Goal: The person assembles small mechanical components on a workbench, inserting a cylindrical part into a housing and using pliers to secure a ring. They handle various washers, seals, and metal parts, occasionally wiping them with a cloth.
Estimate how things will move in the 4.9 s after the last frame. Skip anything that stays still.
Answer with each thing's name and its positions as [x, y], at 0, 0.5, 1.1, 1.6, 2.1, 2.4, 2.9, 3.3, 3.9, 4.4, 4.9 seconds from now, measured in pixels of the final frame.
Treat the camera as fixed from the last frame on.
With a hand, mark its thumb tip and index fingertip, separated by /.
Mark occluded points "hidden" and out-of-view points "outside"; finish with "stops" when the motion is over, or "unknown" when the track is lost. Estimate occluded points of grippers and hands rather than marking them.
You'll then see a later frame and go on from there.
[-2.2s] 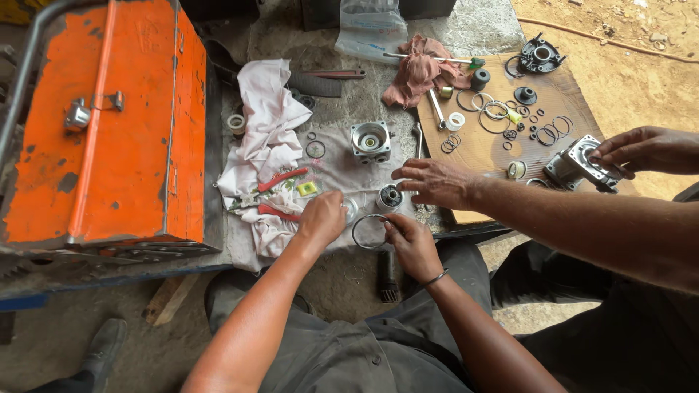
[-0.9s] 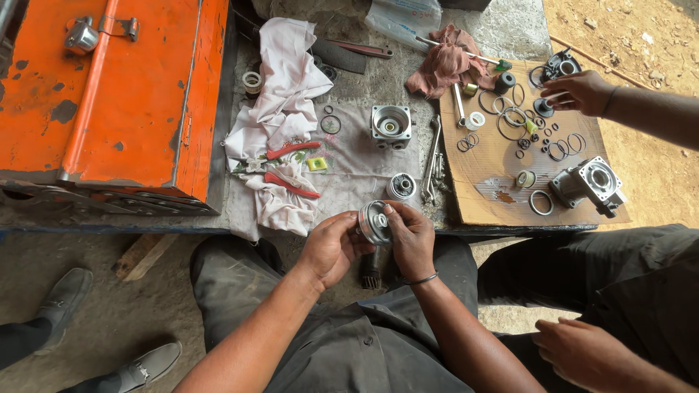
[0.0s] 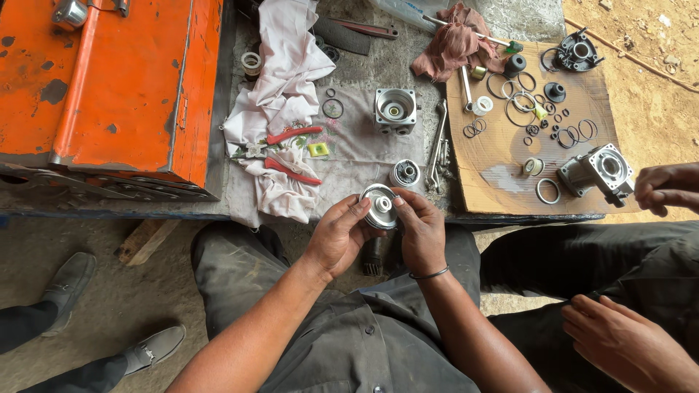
round silver metal piston: [379, 206] [377, 212] [361, 222] [366, 231] [378, 220] [384, 216] [376, 220] [368, 210] [356, 184] [353, 180] [350, 178]
large dark seal ring: [379, 206] [378, 212] [365, 219] [369, 231] [382, 221] hidden hidden hidden hidden hidden hidden
thin black rubber O-ring: [500, 85] [500, 85] [500, 85] [500, 85] [500, 85] [500, 85] [500, 85] [500, 85] [500, 85] [500, 85] [491, 96]
left hand: [363, 200]/[380, 199] [359, 202]/[376, 209] [352, 201]/[363, 215] [378, 232]/[370, 229] [372, 223]/[375, 204] [383, 235]/[379, 221] [368, 233]/[363, 223] [360, 219]/[356, 212] [344, 170]/[352, 170] [340, 164]/[355, 164] [333, 164]/[356, 156]
right hand: [398, 201]/[389, 192] [394, 202]/[387, 199] [384, 210]/[378, 209] [385, 218]/[383, 216] [373, 247]/[389, 193] [393, 220]/[386, 196] [394, 199]/[388, 194] [373, 204]/[366, 199] [448, 176]/[444, 188] [487, 98]/[490, 101] [484, 86]/[484, 73]

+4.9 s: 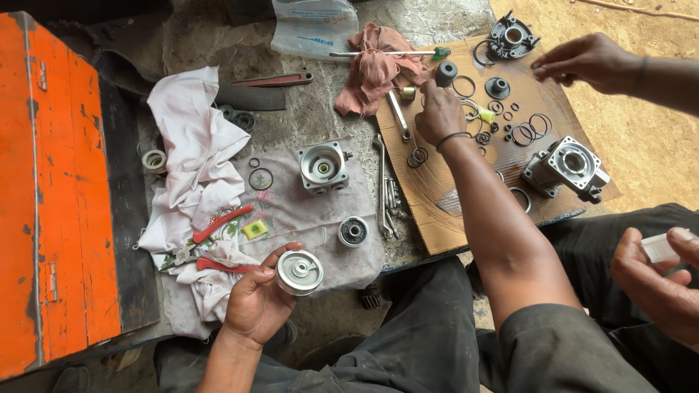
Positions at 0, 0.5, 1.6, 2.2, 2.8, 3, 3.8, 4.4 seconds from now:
round silver metal piston: [299, 271] [309, 258] [294, 263] stops
thin black rubber O-ring: [437, 121] [435, 132] [317, 286] hidden hidden hidden hidden [309, 330]
left hand: [270, 271]/[299, 245] [289, 257]/[301, 239] [319, 287]/[318, 273] [306, 303]/[314, 278] [308, 302]/[314, 280] [308, 302]/[315, 278] [309, 299]/[315, 279] [304, 347]/[308, 332]
right hand: [429, 109]/[425, 94] [445, 106]/[440, 101] [332, 278]/[327, 268] [324, 257]/[320, 232] [333, 260]/[320, 243] [332, 262]/[322, 244] [336, 266]/[323, 251] [327, 309]/[324, 307]

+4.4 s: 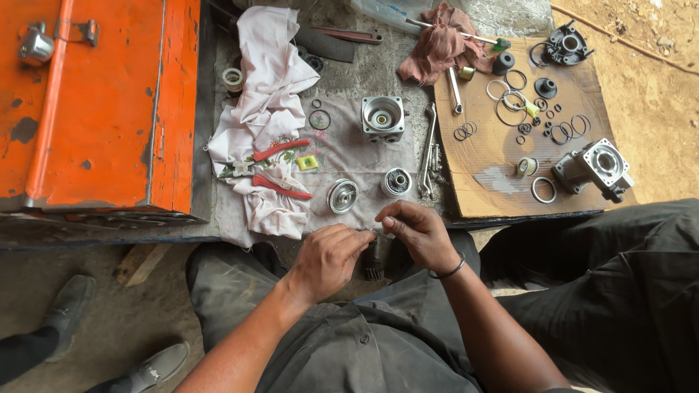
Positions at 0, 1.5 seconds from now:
thin black rubber O-ring: [371, 230] [357, 227]
left hand: [361, 246]/[368, 234] [348, 218]/[348, 213]
right hand: [382, 224]/[378, 222] [365, 273]/[370, 261]

